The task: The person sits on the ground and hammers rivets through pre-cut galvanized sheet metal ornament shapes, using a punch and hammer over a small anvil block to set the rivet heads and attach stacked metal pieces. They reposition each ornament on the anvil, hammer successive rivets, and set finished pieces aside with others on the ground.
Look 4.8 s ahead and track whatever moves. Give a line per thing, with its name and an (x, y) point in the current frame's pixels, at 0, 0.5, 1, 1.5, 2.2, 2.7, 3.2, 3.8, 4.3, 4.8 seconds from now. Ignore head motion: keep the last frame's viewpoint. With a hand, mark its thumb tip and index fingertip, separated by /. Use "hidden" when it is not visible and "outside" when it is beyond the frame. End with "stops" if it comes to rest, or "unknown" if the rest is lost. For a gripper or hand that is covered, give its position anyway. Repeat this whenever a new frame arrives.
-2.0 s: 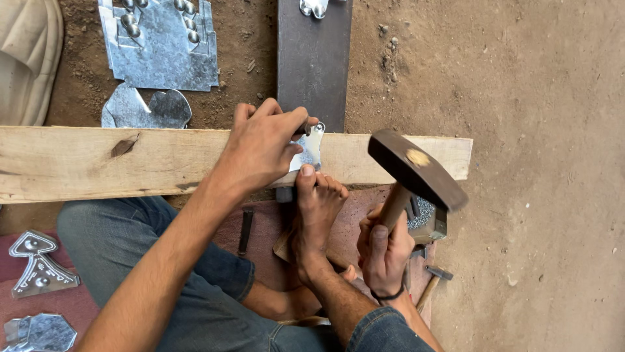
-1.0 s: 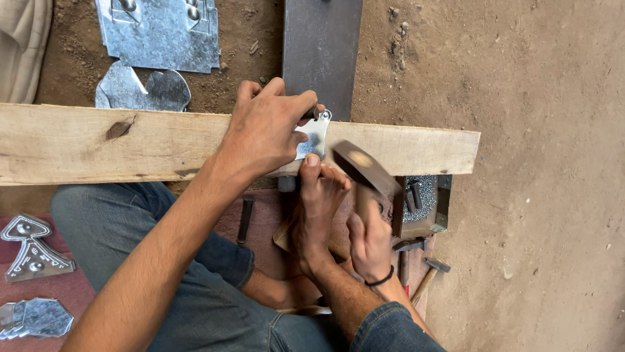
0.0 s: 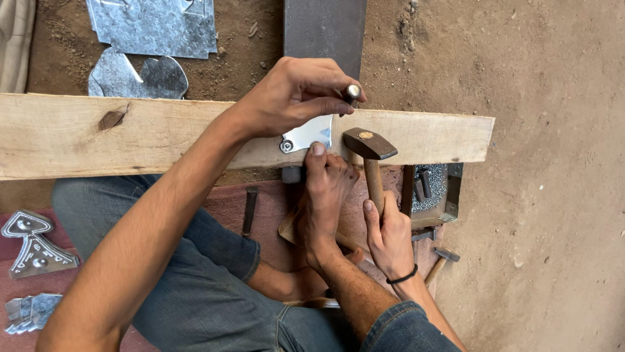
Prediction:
large wooden-handled hammer: (373, 176) (375, 171) (589, 232) (554, 199) (489, 160) (471, 156) (421, 151) (424, 153) (464, 170) (482, 171)
steel punch: (350, 95) (352, 95) (355, 99) (358, 102) (359, 105) (360, 107) (361, 110) (361, 113) (361, 116) (361, 119)
left hand: (346, 108)/(362, 92) (346, 107)/(362, 89) (348, 106)/(365, 93) (347, 108)/(364, 96) (352, 112)/(366, 101) (351, 114)/(365, 103) (352, 118)/(367, 108) (351, 123)/(366, 111) (353, 126)/(365, 114) (352, 128)/(365, 115)
right hand: (368, 201)/(374, 208) (372, 204)/(375, 211) (510, 237)/(476, 219) (483, 223)/(453, 212) (439, 204)/(421, 212) (428, 201)/(411, 208) (414, 202)/(405, 211) (416, 209)/(404, 220) (426, 212)/(412, 221) (436, 213)/(415, 215)

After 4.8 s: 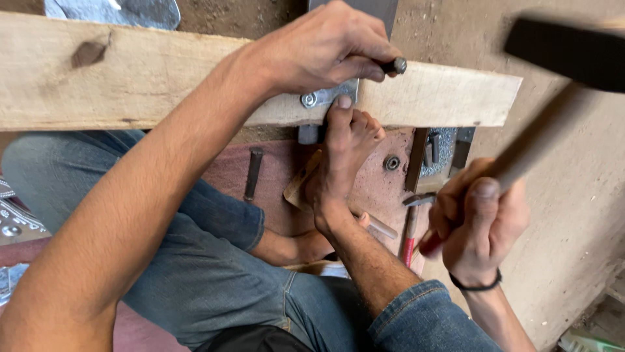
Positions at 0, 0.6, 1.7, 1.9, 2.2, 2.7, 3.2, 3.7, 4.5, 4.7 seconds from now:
large wooden-handled hammer: (539, 132) (480, 128) (523, 130) (444, 127) (455, 127) (553, 175) (493, 131) (442, 132) (542, 184) (455, 137)
steel punch: (393, 66) (398, 48) (387, 71) (387, 72) (388, 73) (389, 76) (388, 78) (384, 81) (387, 85) (390, 72)
left hand: (380, 77)/(398, 62) (384, 71)/(405, 54) (377, 79)/(390, 65) (374, 82)/(389, 67) (374, 83)/(386, 70) (375, 84)/(390, 70) (375, 88)/(387, 74) (374, 91)/(387, 77) (374, 95)/(383, 82) (378, 79)/(394, 65)
right hand: (478, 178)/(448, 180) (457, 179)/(437, 187) (473, 187)/(449, 190) (458, 179)/(439, 186) (462, 184)/(444, 186) (486, 188)/(457, 194) (462, 189)/(442, 194) (449, 187)/(434, 195) (475, 196)/(449, 198) (439, 186)/(427, 198)

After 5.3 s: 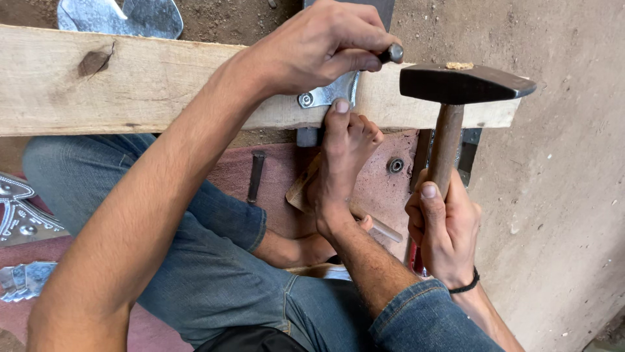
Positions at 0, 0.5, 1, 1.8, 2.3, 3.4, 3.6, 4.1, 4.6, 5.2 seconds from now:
large wooden-handled hammer: (447, 137) (596, 196) (542, 118) (543, 128) (457, 120) (540, 148) (523, 129) (456, 123) (543, 156) (475, 170)
steel punch: (390, 55) (393, 55) (393, 58) (393, 63) (390, 65) (390, 73) (390, 73) (389, 74) (388, 78) (366, 23)
left hand: (377, 67)/(393, 52) (378, 67)/(395, 54) (380, 70)/(395, 58) (377, 75)/(394, 64) (377, 79)/(388, 69) (375, 85)/(388, 77) (374, 88)/(386, 79) (374, 89)/(384, 79) (373, 94)/(380, 84) (361, 22)/(368, 31)
right hand: (432, 185)/(419, 196) (538, 197)/(498, 185) (493, 177)/(464, 180) (481, 179)/(454, 180) (463, 179)/(439, 185) (490, 184)/(452, 182) (480, 183)/(449, 184) (472, 182)/(443, 188) (490, 185)/(455, 176) (337, 121)/(341, 112)

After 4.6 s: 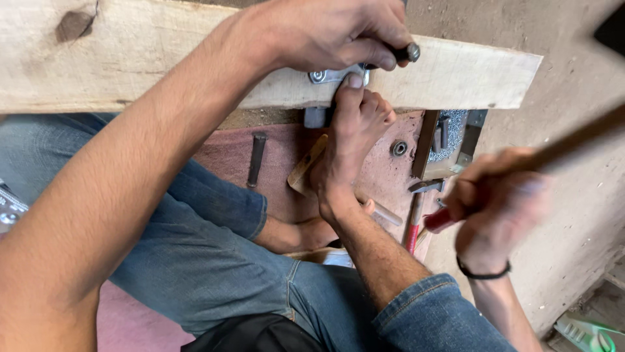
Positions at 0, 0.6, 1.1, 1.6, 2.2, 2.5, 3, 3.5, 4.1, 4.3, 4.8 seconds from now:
large wooden-handled hammer: (576, 142) (490, 155) (401, 176) (404, 173) (404, 174) (446, 181) (426, 108) (405, 101) (446, 101) (509, 91) (581, 77)
steel punch: (405, 53) outside (338, 29) (345, 7) outside outside outside outside (390, 6) (389, 10) (394, 10)
small triangular sheet metal ornament: (345, 73) (345, 73) (385, 40) (387, 45) (387, 54) stops
left hand: (388, 71)/(396, 60) outside (337, 40)/(344, 10) (358, 35)/(347, 4) (391, 13)/outside outside outside (384, 2)/outside (374, 15)/outside stops
right hand: (516, 172)/(474, 161) (344, 100)/(350, 91) (340, 97)/(347, 93) (349, 99)/(364, 83) (351, 101)/(363, 86) (348, 103)/(358, 94) (410, 133)/(405, 131) (400, 128)/(401, 127) (431, 155)/(416, 158) (485, 165)/(455, 161) (519, 157)/(480, 160)

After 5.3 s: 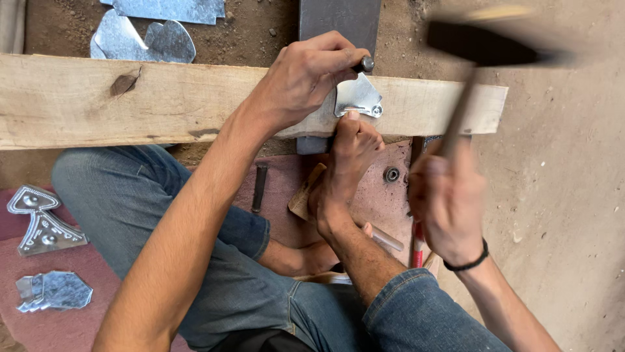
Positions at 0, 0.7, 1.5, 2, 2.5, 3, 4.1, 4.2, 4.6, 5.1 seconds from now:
large wooden-handled hammer: (461, 108) (428, 105) (468, 111) (499, 109) (433, 116) (456, 121) (449, 124) (453, 123) (430, 132) (427, 128)
steel punch: (362, 65) (364, 67) (365, 70) (366, 73) (366, 75) (367, 78) (365, 77) (367, 89) stops
left hand: (350, 68)/(369, 52) (353, 73)/(368, 55) (357, 78)/(370, 57) (357, 81)/(370, 63) (357, 84)/(372, 65) (358, 86)/(372, 69) (361, 93)/(373, 75) (360, 97)/(373, 81) (357, 90)/(375, 73) (360, 92)/(374, 80)
right hand: (443, 164)/(428, 169) (433, 160)/(421, 168) (446, 161)/(431, 165) (452, 160)/(434, 166) (432, 164)/(424, 175) (442, 170)/(428, 176) (436, 177)/(426, 188) (439, 176)/(428, 188) (424, 184)/(417, 196) (448, 186)/(429, 190)

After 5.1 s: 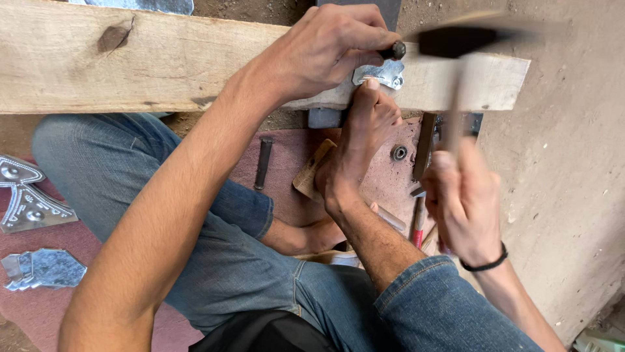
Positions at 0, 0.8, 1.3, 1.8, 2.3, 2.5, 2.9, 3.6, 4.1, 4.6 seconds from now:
large wooden-handled hammer: (456, 100) (537, 104) (463, 103) (533, 111) (476, 102) (499, 101) (478, 96) (587, 113) (459, 73) (543, 85)
steel punch: (393, 51) (393, 53) (392, 56) (392, 58) (392, 56) (386, 15) (390, 23) (394, 27) (391, 27) (395, 31)
left hand: (380, 57)/(397, 44) (380, 64)/(395, 49) (374, 68)/(394, 50) (374, 69)/(393, 52) (377, 64)/(393, 50) (382, 30)/(399, 11) (382, 34)/(399, 12) (379, 36)/(396, 17) (378, 40)/(389, 17) (380, 43)/(390, 21)
right hand: (475, 164)/(450, 168) (485, 157)/(462, 160) (464, 159)/(448, 167) (485, 161)/(462, 166) (461, 158)/(444, 169) (479, 156)/(457, 165) (467, 149)/(447, 160) (521, 151)/(483, 144) (478, 136)/(456, 146) (497, 138)/(469, 142)

